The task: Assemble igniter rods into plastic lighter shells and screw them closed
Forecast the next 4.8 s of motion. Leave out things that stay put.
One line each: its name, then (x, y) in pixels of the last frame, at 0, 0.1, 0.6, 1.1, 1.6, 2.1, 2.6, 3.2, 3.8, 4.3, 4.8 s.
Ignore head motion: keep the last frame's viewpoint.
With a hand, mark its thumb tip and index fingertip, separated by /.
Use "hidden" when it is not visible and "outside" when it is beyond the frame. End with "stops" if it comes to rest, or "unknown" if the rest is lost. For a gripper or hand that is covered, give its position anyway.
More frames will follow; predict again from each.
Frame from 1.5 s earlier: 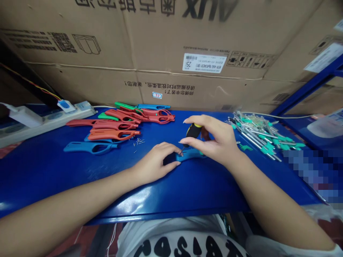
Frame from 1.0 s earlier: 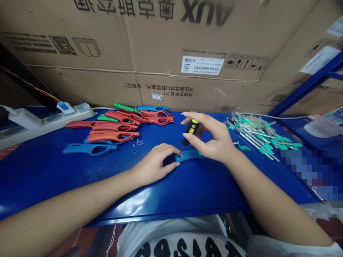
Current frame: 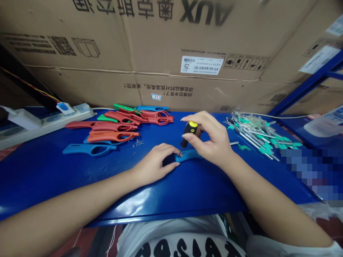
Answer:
black and yellow screwdriver: (189, 133) (188, 132) (187, 133) (186, 133) (188, 137) (184, 136) (187, 139) (189, 142) (190, 142) (194, 143) (191, 140)
right hand: (184, 136)/(181, 123) (188, 132)/(179, 119) (190, 130)/(180, 120) (188, 130)/(178, 123) (181, 137)/(177, 129) (178, 141)/(173, 127) (179, 146)/(174, 132) (192, 141)/(176, 135) (189, 140)/(180, 132) (188, 137)/(183, 134) (190, 134)/(180, 124)

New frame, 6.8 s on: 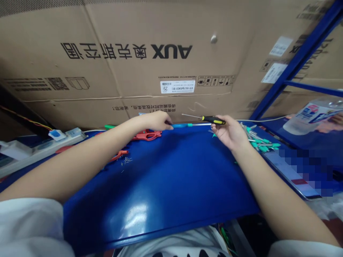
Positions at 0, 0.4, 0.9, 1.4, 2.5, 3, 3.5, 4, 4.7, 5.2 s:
black and yellow screwdriver: (210, 119) (210, 127) (221, 138) (226, 152) stops
assembled blue lighter with metal rod: (179, 126) (178, 125) (169, 127) stops
blue lighter shell half: hidden hidden hidden hidden (144, 112) (164, 160) (165, 162) (166, 154) (168, 160) (161, 157)
blue lighter shell half: hidden hidden hidden hidden (144, 115) (161, 164) (163, 168) (166, 159) (173, 180) (173, 178)
left hand: (172, 128)/(171, 128) (170, 127)/(171, 124) (158, 120)/(155, 122) (149, 126)/(146, 125) (154, 118)/(152, 119) (180, 177)/(183, 175) (160, 170)/(162, 153) (158, 166)/(159, 152) (157, 165)/(160, 163) (165, 188)/(169, 175)
right hand: (216, 115)/(218, 118) (208, 131)/(212, 123) (222, 145)/(217, 139) (219, 138)/(215, 138) (191, 141)/(201, 146) (181, 159)/(180, 163) (179, 184)/(181, 175) (183, 158)/(183, 159) (182, 173)/(195, 171) (210, 134)/(209, 133)

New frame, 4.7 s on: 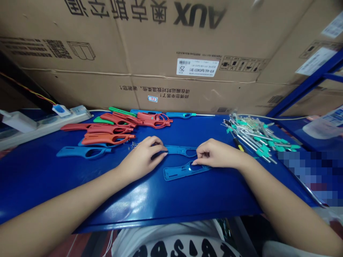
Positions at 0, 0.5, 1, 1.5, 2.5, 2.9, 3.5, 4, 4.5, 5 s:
blue lighter shell half: (180, 150) (170, 146) stops
blue lighter shell half: (183, 171) (184, 169) (183, 167) (180, 165) (171, 160) stops
metal igniter rod with green tip and wires: hidden hidden (250, 131) (253, 123) (193, 142) (195, 155) (196, 160) stops
left hand: (166, 153)/(169, 152) (174, 178)/(179, 165) (167, 167)/(170, 163) (169, 171)/(172, 165) (163, 153)/(168, 143) (166, 153)/(168, 149) (165, 159)/(172, 155) (165, 158)/(172, 154) (165, 159)/(170, 158) (165, 162)/(170, 161)
right hand: (192, 165)/(206, 164) (226, 127)/(223, 125) (245, 140)/(249, 137) (249, 124)/(253, 124) (195, 147)/(193, 145) (195, 157)/(195, 159) (197, 161)/(199, 161) (196, 160)/(197, 162) (195, 162)/(196, 163) (183, 164)/(181, 162)

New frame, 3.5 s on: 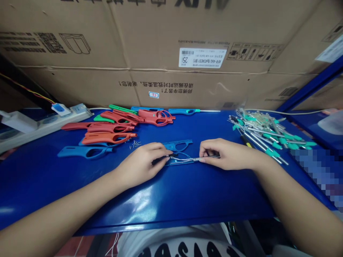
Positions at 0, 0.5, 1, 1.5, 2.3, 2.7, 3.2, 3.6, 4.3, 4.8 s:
left hand: (168, 159)/(175, 155) (168, 157)/(175, 154) (168, 159)/(173, 158) (168, 162)/(172, 160) (169, 168)/(174, 156) (166, 167)/(173, 153) (165, 166)/(173, 153) (169, 165)/(173, 156) (167, 169)/(167, 166) (174, 171)/(172, 167)
right hand: (202, 161)/(204, 161) (200, 159)/(201, 162) (199, 161)/(201, 162) (187, 164)/(185, 162) (187, 162)/(188, 161) (187, 164)/(185, 161) (183, 164)/(182, 161) (185, 157)/(186, 158) (185, 157)/(183, 159) (184, 156)/(187, 159)

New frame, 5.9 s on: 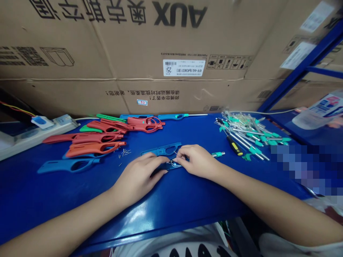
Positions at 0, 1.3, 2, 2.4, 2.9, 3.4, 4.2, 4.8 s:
right hand: (176, 159)/(179, 163) (175, 161)/(179, 163) (186, 165)/(181, 166) (181, 171)/(187, 173) (182, 169)/(180, 165) (181, 169)/(178, 166) (181, 168)/(173, 168) (180, 167)/(176, 168)

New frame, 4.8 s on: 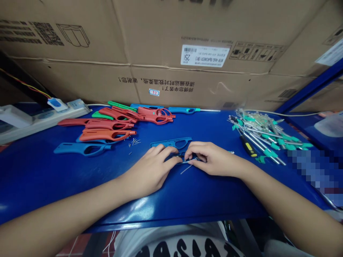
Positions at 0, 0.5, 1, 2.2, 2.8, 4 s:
blue lighter shell half: (181, 160) (181, 160) (181, 160) (179, 160) (177, 161) (174, 161)
small green plastic trigger: hidden hidden hidden (210, 145) (195, 146) (180, 157)
left hand: (171, 166)/(182, 162) (170, 167)/(181, 163) (170, 167)/(182, 164) (173, 167)/(181, 157) (174, 167)/(179, 156) (172, 167)/(177, 157)
right hand: (191, 162)/(187, 163) (195, 162)/(192, 165) (194, 161)/(191, 162) (216, 129)/(220, 135) (202, 149)/(203, 151) (191, 157)/(190, 162)

